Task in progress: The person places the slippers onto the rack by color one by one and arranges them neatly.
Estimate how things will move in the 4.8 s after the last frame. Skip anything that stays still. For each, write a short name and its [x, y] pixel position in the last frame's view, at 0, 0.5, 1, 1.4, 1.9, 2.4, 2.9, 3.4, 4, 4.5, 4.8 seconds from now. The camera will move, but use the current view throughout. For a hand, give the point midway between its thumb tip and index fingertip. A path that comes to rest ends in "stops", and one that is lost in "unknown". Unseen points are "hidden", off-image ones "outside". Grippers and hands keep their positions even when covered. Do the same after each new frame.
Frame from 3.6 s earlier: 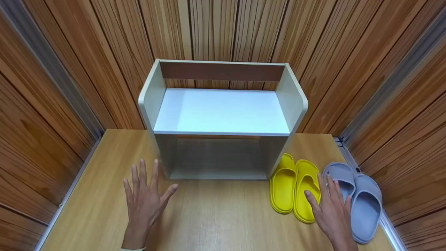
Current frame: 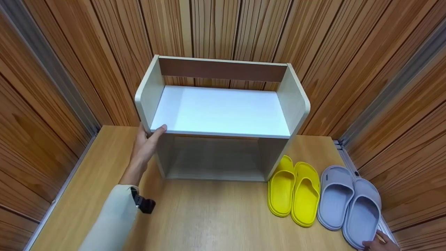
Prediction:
gray slipper: hidden hidden [363, 200] [352, 195] [344, 189] [337, 182] [331, 179] [321, 179] [298, 172] [282, 164] [278, 155]

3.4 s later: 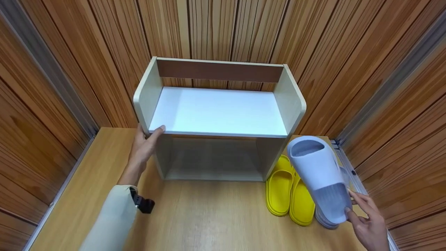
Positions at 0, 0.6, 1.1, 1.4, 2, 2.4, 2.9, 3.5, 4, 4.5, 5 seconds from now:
gray slipper: [318, 178] [295, 171] [280, 163] [276, 154] [271, 138] [267, 126] [267, 122] [265, 122] [263, 119] stops
right hand: [350, 200] [328, 192] [310, 185] [305, 179] [296, 164] [290, 154] [289, 144] [289, 139] [286, 135] [285, 135] [296, 136]

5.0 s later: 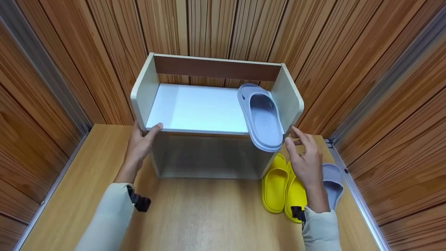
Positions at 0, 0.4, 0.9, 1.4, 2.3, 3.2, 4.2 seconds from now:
right hand: [293, 135] [297, 146] [313, 157] [328, 170] [334, 188] [329, 204] [333, 213]

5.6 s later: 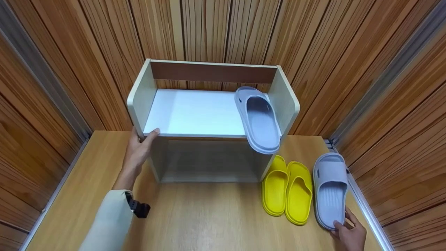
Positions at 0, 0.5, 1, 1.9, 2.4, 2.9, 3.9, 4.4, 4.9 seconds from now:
gray slipper: [330, 190] [329, 184] [328, 178] [329, 165] [323, 164] [312, 164] [281, 159] [257, 154] [240, 145]
right hand: [343, 215] [345, 210] [346, 206] [350, 197] [348, 195] [341, 195] [313, 191] [291, 185] [273, 178]

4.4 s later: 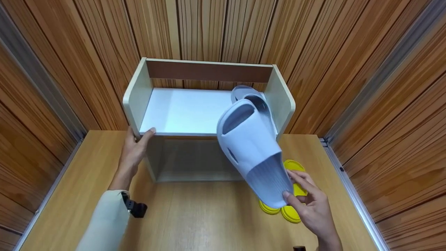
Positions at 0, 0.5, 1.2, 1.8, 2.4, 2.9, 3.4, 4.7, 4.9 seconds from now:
gray slipper: [254, 153] [236, 144] [223, 133] [218, 129] [219, 125] [219, 121] stops
right hand: [287, 182] [269, 176] [248, 164] [238, 156] [235, 146] [237, 141] [238, 138] [249, 160] [262, 160]

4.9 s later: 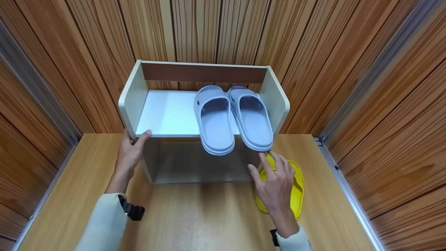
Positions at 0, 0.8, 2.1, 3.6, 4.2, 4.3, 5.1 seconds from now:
right hand: [258, 160] [290, 163] [302, 182] [296, 195] [297, 203] [298, 204] [305, 208]

